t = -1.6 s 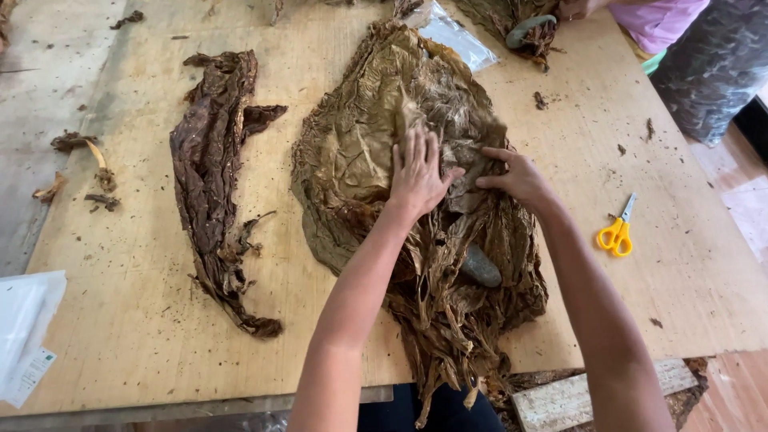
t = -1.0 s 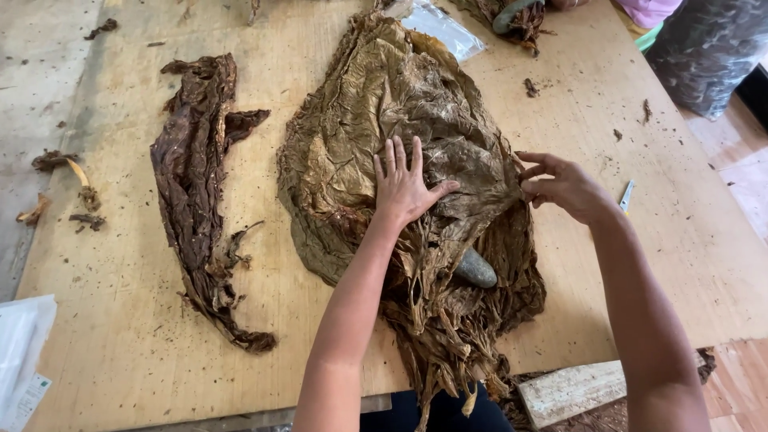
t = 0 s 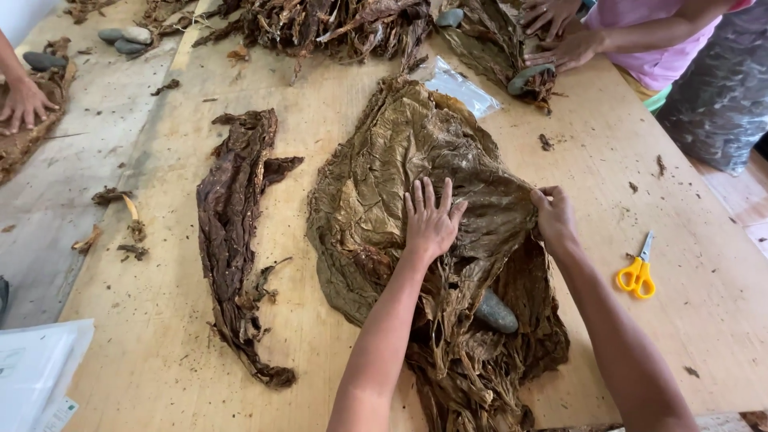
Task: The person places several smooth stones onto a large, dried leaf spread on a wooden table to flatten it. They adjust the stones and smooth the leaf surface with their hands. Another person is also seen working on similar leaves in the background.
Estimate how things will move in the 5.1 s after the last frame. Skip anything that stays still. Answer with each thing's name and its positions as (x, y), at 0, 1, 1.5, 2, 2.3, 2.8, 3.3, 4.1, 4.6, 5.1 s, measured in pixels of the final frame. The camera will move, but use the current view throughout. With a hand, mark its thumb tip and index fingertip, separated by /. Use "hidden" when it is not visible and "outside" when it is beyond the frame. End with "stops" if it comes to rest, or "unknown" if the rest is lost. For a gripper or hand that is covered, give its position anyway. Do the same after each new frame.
large dried olive-brown leaf: (430, 206) (424, 202) (437, 201) (443, 201) (438, 200) (419, 206) (410, 221) (415, 225) (415, 225) (412, 231)
chunky angular gray stone: hidden hidden hidden (537, 167) (498, 187) (489, 193) (481, 198) stops
left hand: (466, 201)/(445, 182) (459, 203)/(451, 186) (488, 220)/(463, 187) (509, 227)/(499, 200) (516, 236)/(507, 212) (447, 255)/(459, 242) (395, 289)/(421, 274) (424, 308)/(433, 302) (416, 332)/(431, 311) (450, 348)/(467, 298)
right hand: (534, 190)/(536, 192) (480, 195)/(480, 181) (507, 188)/(506, 168) (529, 165)/(541, 152) (477, 197)/(490, 174) (489, 219)/(490, 193) (458, 320)/(430, 305) (492, 324)/(469, 320) (497, 350)/(479, 346) (491, 325)/(474, 326)

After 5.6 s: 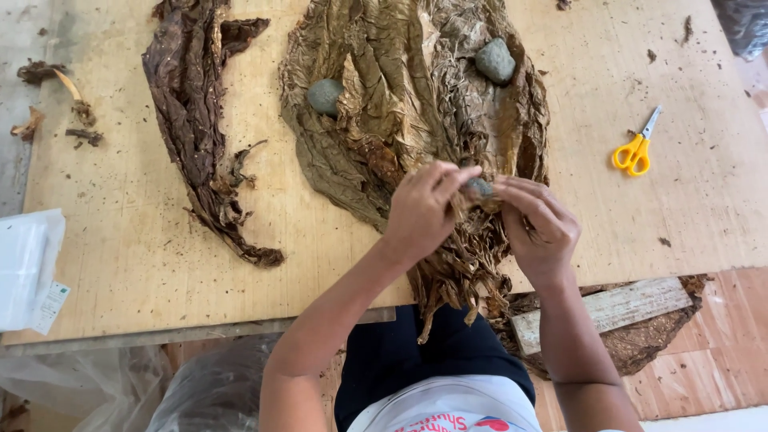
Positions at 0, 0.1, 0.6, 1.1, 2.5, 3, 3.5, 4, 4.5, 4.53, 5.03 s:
elongated gray stone: (478, 188) (478, 188) (467, 184) (557, 201) (545, 172) (479, 172) (478, 186) stops
left hand: (466, 200)/(477, 166) (467, 173)/(474, 153) (459, 175)/(487, 149) (451, 206)/(477, 194) (454, 261)/(483, 239) (470, 275)/(492, 247) (462, 227)/(494, 207) (475, 207)/(477, 165) (477, 208)/(480, 166) (477, 208)/(480, 166) (476, 206)/(488, 170)
right hand: (505, 195)/(499, 187) (506, 194)/(520, 172) (462, 202)/(482, 177) (552, 220)/(575, 196) (547, 185)/(559, 161) (483, 193)/(497, 162) (511, 154)/(527, 154) (522, 145)/(530, 140) (515, 175)/(515, 151) (509, 179)/(514, 151) (531, 191)/(543, 148)

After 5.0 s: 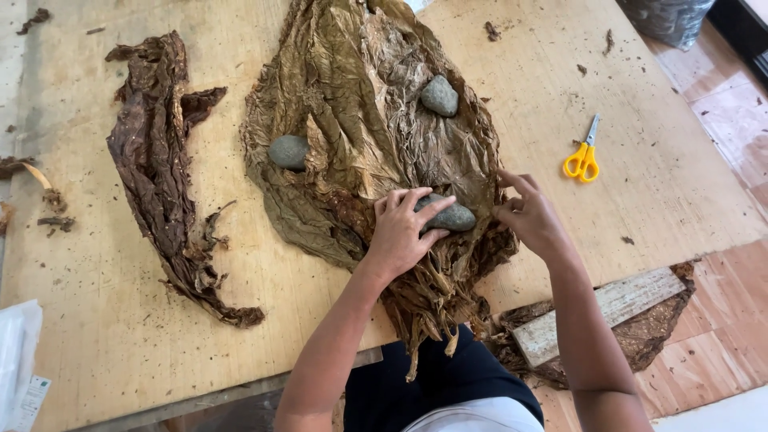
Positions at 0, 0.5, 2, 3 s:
elongated gray stone: (445, 215) (453, 217) (461, 215) (435, 218)
small round gray stone: (288, 151) (288, 151) (288, 151) (274, 130)
left hand: (447, 233)/(452, 197) (455, 236)/(452, 185) (463, 233)/(460, 191) (356, 206)/(348, 187)
right hand: (496, 211)/(500, 169) (476, 203)/(470, 166) (510, 156)/(503, 144) (282, 152)/(261, 109)

